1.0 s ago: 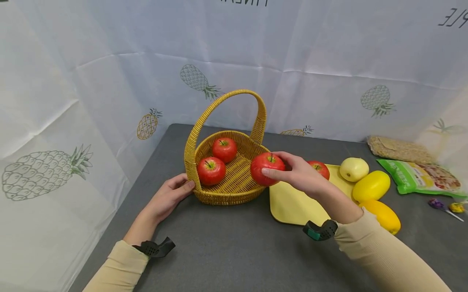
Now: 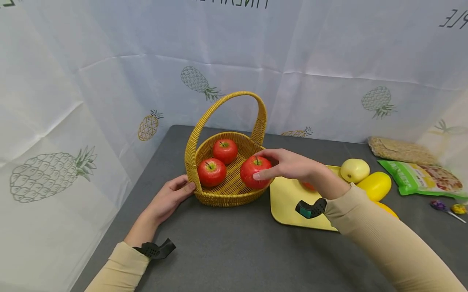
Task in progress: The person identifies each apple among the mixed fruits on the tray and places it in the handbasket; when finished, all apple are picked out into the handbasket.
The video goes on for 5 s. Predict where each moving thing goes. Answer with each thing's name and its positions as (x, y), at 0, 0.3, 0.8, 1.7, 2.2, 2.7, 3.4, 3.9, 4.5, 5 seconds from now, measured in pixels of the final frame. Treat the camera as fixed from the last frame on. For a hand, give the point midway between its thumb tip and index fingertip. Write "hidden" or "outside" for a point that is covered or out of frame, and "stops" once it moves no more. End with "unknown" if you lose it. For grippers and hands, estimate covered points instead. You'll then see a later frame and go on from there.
red apple: (256, 173) (250, 174) (246, 177) (234, 182) stops
right hand: (253, 168) (247, 170) (242, 172) (230, 180) (226, 180) (226, 179) (239, 173) (248, 175) (268, 173) (287, 175)

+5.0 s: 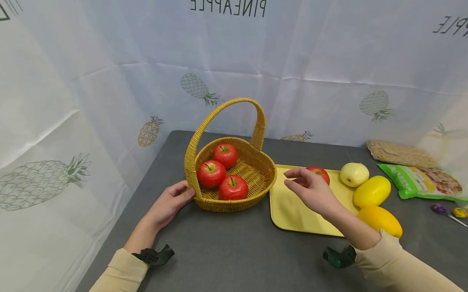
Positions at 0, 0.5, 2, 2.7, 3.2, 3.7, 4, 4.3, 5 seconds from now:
red apple: (317, 176) (317, 176) (315, 181) (312, 180) (305, 180) (298, 179) (295, 176) (292, 174) (289, 165)
right hand: (286, 179) (300, 177) (318, 174) (313, 174) unknown

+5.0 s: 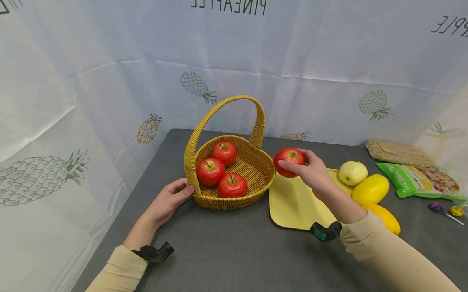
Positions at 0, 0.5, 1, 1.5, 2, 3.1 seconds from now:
red apple: (289, 162) (277, 160) (268, 160) (255, 163) (249, 165) (246, 168)
right hand: (290, 155) (277, 153) (267, 154) (254, 160) (247, 164) (247, 161)

